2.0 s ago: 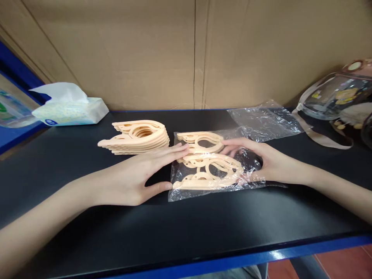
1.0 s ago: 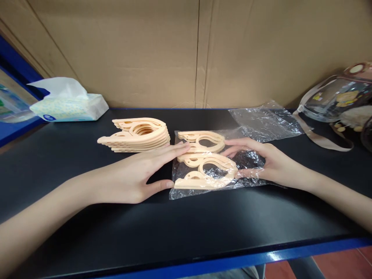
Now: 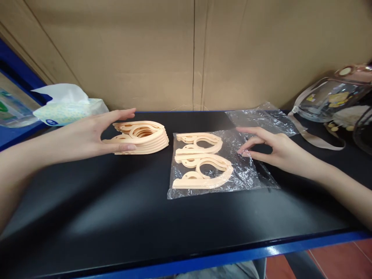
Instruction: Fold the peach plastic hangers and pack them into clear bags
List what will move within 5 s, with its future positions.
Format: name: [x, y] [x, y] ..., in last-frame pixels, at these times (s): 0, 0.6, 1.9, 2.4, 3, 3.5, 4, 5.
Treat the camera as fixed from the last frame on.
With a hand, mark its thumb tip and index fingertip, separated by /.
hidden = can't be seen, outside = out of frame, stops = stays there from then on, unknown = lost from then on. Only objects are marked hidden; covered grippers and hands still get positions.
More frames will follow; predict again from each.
peach folding hanger: [137, 132] [137, 131] [216, 157] [217, 160] [216, 158] [271, 138] [252, 145] [216, 154]
left hand: [139, 142]/[136, 110] [138, 139]/[139, 111] [199, 170]/[209, 139] [190, 174]/[212, 138] [199, 175]/[212, 136] [201, 181]/[198, 137] stops
right hand: [245, 153]/[235, 130] [245, 153]/[235, 131] [226, 150]/[218, 135] [226, 153]/[220, 139] [224, 178]/[212, 137] [272, 146]/[258, 112] [259, 157]/[243, 120] [244, 163]/[227, 129]

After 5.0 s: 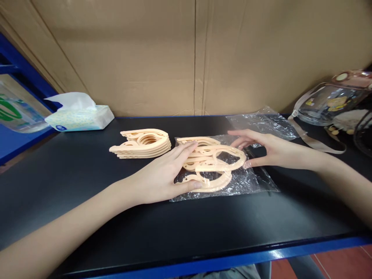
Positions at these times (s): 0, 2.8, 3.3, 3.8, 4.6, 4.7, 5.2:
peach folding hanger: [217, 158] [207, 157] stops

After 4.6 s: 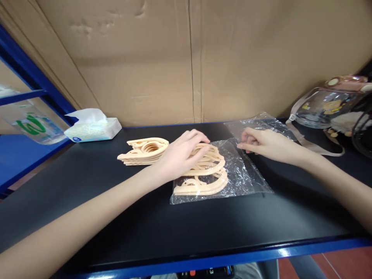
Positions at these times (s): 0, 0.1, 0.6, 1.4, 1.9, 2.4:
left hand: [209, 148]/[211, 145] [204, 159]/[208, 148] [203, 184]/[209, 154] [230, 195]/[231, 164] [246, 210]/[245, 162] [242, 179]/[256, 178]
right hand: [238, 145]/[244, 144] [237, 147]/[243, 143] [236, 150]/[238, 144] [231, 144]/[232, 133] [227, 140]/[223, 133] [223, 143]/[211, 135]

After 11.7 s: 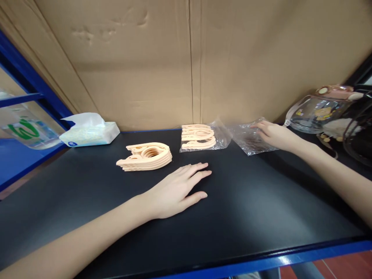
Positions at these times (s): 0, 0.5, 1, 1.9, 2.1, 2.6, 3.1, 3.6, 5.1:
clear plastic bag: [256, 138] [269, 148] [269, 205] [233, 196] [232, 197] [228, 195] [224, 199] [220, 193] [218, 201]
left hand: [205, 194]/[212, 174] [203, 192]/[210, 178] [206, 188]/[214, 174] [199, 199]/[198, 165] [198, 219]/[196, 167] [190, 228]/[193, 164] [189, 228]/[192, 164] [184, 229]/[190, 160] [146, 156]/[151, 139]
right hand: [258, 130]/[251, 127] [266, 141]/[260, 135] [258, 190]/[235, 152] [240, 169]/[239, 166] [249, 169]/[255, 167] [239, 182]/[222, 175] [235, 209]/[211, 177] [238, 202]/[217, 163] [243, 171]/[242, 167]

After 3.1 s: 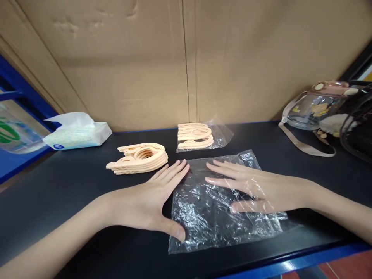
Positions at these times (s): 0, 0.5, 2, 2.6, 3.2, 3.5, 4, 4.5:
clear plastic bag: [224, 203] [219, 197] [217, 206] stops
peach folding hanger: [138, 154] [138, 154] [141, 155] [205, 172] [207, 173] stops
left hand: [186, 238]/[188, 165] [180, 238]/[186, 161] [138, 158]/[143, 139] [195, 183]/[206, 151] [201, 198]/[201, 153] [201, 200]/[200, 150] [200, 199]/[200, 149] [201, 193]/[199, 156]
right hand: [236, 213]/[209, 179] [239, 205]/[215, 164] [243, 172]/[242, 166] [232, 173]/[224, 154] [231, 172]/[220, 153] [233, 172]/[221, 153] [231, 170]/[219, 153] [228, 191]/[219, 149]

